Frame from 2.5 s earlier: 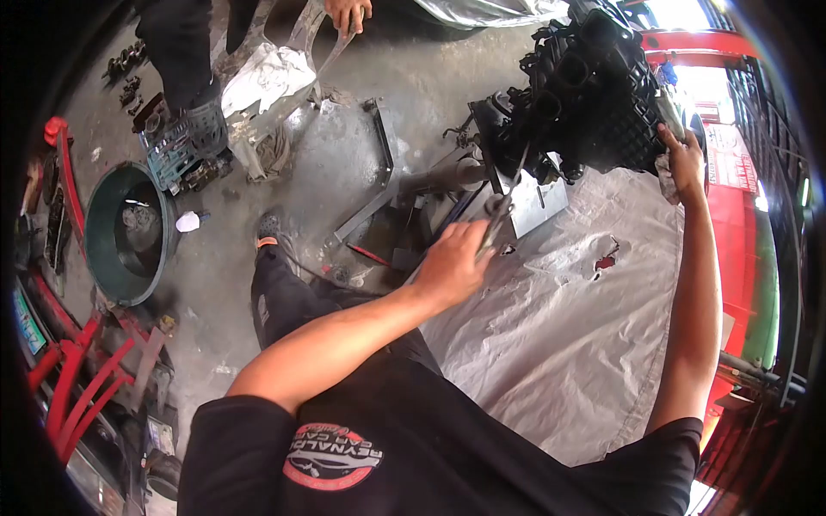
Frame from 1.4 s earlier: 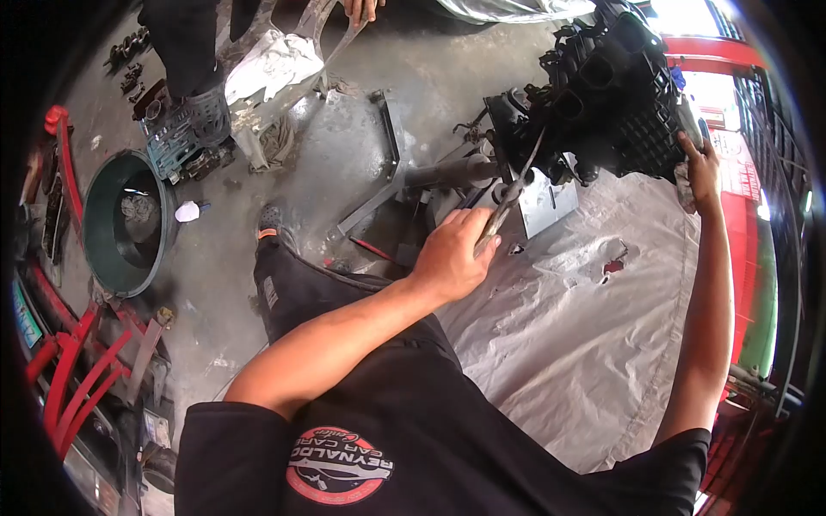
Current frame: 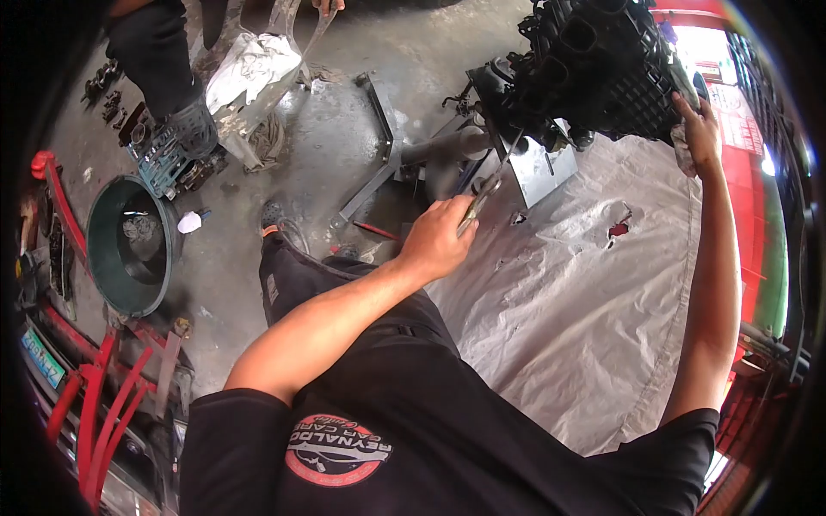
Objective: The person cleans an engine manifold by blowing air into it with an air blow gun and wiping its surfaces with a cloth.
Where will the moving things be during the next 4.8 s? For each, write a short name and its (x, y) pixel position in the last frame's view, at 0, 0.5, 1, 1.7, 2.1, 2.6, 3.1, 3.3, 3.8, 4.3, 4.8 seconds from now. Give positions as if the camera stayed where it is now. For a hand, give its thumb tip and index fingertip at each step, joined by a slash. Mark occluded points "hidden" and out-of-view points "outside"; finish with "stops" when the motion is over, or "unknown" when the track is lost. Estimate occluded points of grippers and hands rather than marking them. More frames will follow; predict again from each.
metal air blow gun with hose: (483, 196) (484, 187) (487, 181) (497, 179) (500, 182) (492, 180) (492, 184) (497, 183) (483, 179) (479, 187) (493, 198)
black engine intake manifold: (594, 75) (591, 70) (592, 66) (602, 62) (613, 64) (619, 70) (617, 68) (621, 70) (617, 73) (625, 88) (615, 87)
left hand: (474, 223)/(472, 201) (479, 213)/(475, 196) (481, 208)/(476, 187) (486, 203)/(488, 183) (481, 210)/(487, 185) (481, 205)/(477, 184) (474, 213)/(473, 195) (480, 215)/(475, 193) (471, 212)/(461, 188) (466, 215)/(461, 209) (479, 228)/(475, 206)
right hand: (674, 96)/(692, 97) (674, 94)/(692, 96) (676, 93)/(688, 97) (675, 104)/(691, 99) (679, 107)/(694, 102) (682, 110)/(698, 104) (681, 109)/(697, 103) (682, 108)/(696, 103) (678, 99)/(693, 99) (688, 110)/(697, 98) (685, 107)/(690, 111)

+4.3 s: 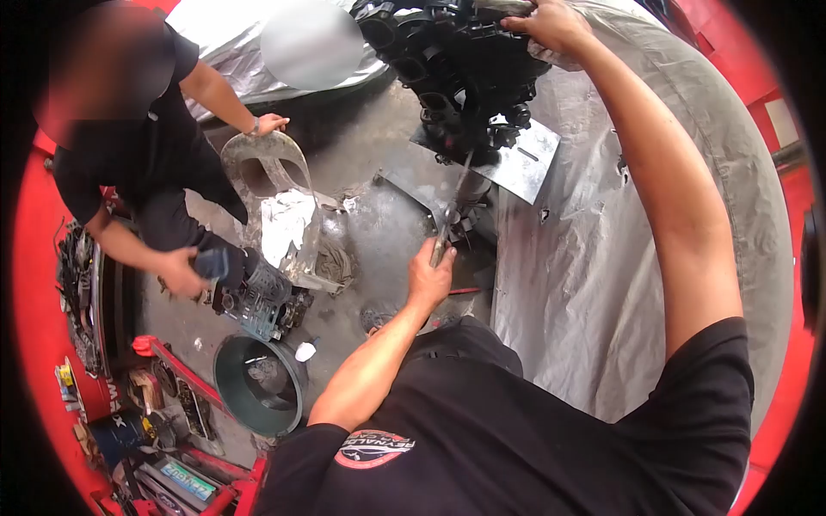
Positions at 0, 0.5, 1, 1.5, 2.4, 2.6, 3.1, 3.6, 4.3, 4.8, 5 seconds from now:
metal air blow gun with hose: (448, 224) (454, 227) (468, 216) (445, 226) (468, 213) (477, 205) (462, 204) (447, 217) (451, 219) (460, 212) (463, 208)
stained white wiping cloth: (550, 54) (550, 53) (553, 53) (555, 55) (557, 51) (561, 51) (567, 51) (570, 61) (565, 59) (573, 59) (573, 60)
left hand: (451, 250)/(447, 248) (456, 256)/(447, 241) (475, 236)/(463, 229) (453, 250)/(441, 241) (472, 235)/(460, 229) (477, 226)/(464, 221) (467, 228)/(455, 217) (436, 218)/(456, 221) (441, 224)/(458, 229) (451, 220)/(472, 223) (455, 216)/(477, 220)
right hand: (510, 22)/outside (508, 22)/(524, 15) (513, 27)/(524, 19) (504, 20)/(522, 8) (511, 23)/(527, 15) (509, 18)/(528, 4) (513, 21)/outside (529, 52)/(513, 15) (527, 53)/(509, 15) (538, 50)/(520, 16) (538, 49)/(520, 13)

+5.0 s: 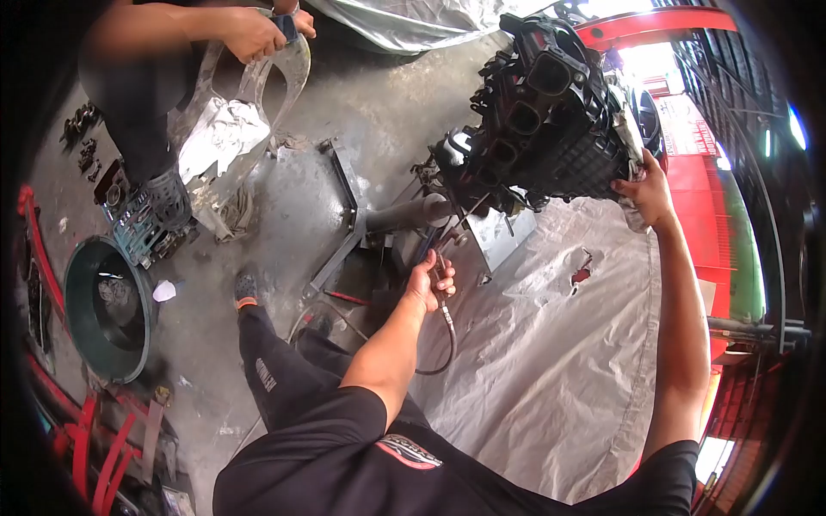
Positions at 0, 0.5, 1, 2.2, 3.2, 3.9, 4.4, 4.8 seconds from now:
metal air blow gun with hose: (440, 245) (443, 247) (442, 246) (408, 267) (449, 255) (447, 273) (446, 280) (454, 263)
left hand: (428, 248)/(447, 263) (432, 249)/(449, 262) (429, 250)/(443, 262) (387, 276)/(411, 286) (456, 272)/(449, 288) (455, 287)/(439, 298) (454, 298)/(439, 309) (463, 282)/(453, 297)

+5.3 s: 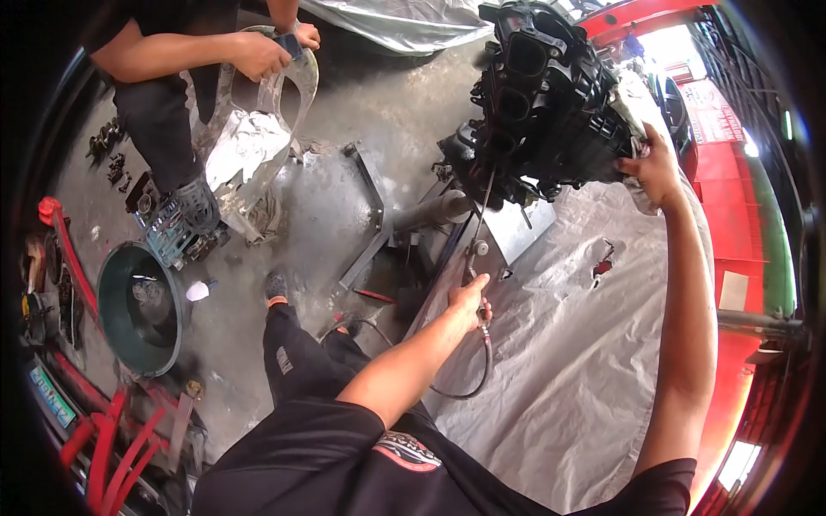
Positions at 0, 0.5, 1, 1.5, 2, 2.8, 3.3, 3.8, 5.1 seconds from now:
metal air blow gun with hose: (474, 255) (483, 250) (418, 289) (280, 266) (238, 169) (363, 110) stops
black engine intake manifold: (542, 108) (542, 108) (537, 109) (538, 113) (539, 149) (557, 117) (563, 127) (568, 136) (581, 124)
stained white wiping cloth: (639, 193) (639, 194) (646, 191) (645, 199) (647, 198) (632, 189) (627, 187) (623, 185) (547, 178)
left hand: (488, 273)/(482, 287) (497, 268)/(494, 283) (430, 299)/(412, 306) (287, 252)/(287, 260) (238, 160)/(241, 168) (376, 120)/(352, 88) unknown

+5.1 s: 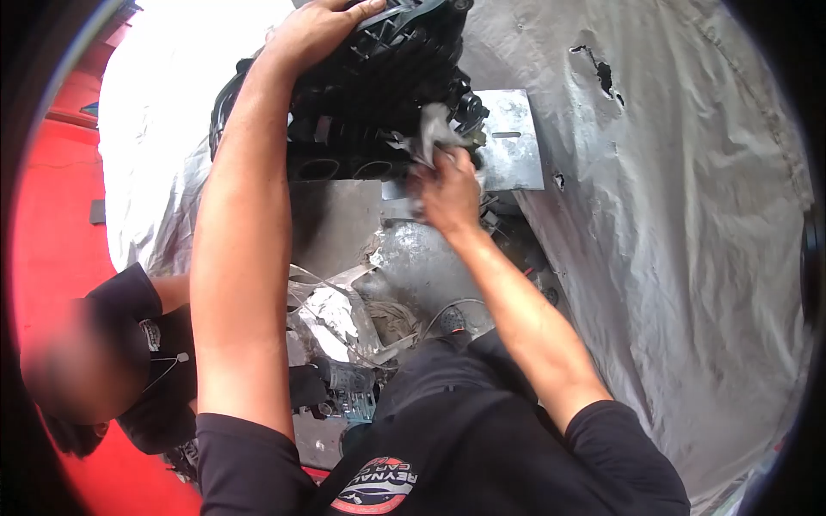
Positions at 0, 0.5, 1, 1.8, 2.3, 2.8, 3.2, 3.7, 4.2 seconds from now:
black engine intake manifold: (359, 93) (361, 94) (379, 99) (364, 97) (355, 93) (346, 97) (347, 107) (355, 100) (355, 102)
stained white wiping cloth: (438, 134) (440, 150) (443, 164) (424, 160) (447, 184) (426, 163) (483, 207) (435, 207) (483, 245)
left hand: (384, 3)/(369, 6) (383, 1)/(365, 5) (394, 1)/(373, 7) (385, 3)/(366, 7) (380, 4)/(362, 9) (379, 2)/(364, 6) (374, 3)/(349, 7) (379, 7)/(365, 11) (378, 5)/(359, 10)
right hand: (414, 171)/(418, 149) (422, 176)/(417, 159) (434, 192)/(433, 186) (429, 196)/(432, 170) (430, 182)/(446, 176) (417, 181)/(408, 148) (479, 189)/(466, 164) (423, 170)/(414, 154) (493, 218)/(487, 214)

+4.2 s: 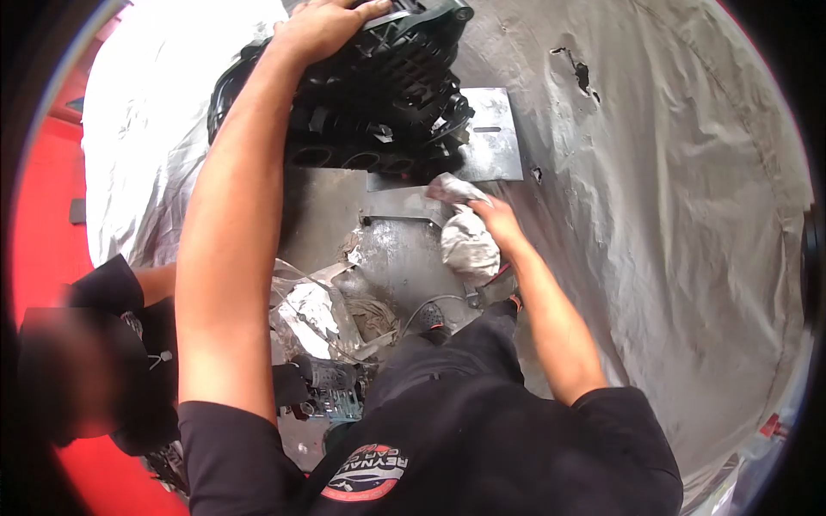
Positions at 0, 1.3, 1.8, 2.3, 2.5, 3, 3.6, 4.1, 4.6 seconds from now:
stained white wiping cloth: (466, 232) (469, 164) (460, 182) (470, 215) (456, 200) (446, 195) (435, 147) (448, 188) (422, 142)
right hand: (476, 205)/(469, 203) (467, 174)/(472, 168) (442, 183)/(450, 173) (454, 202)/(452, 181) (451, 173)/(467, 155) (431, 171)/(440, 150) (414, 166)/(394, 130) (454, 140)/(456, 132) (424, 144)/(419, 133)

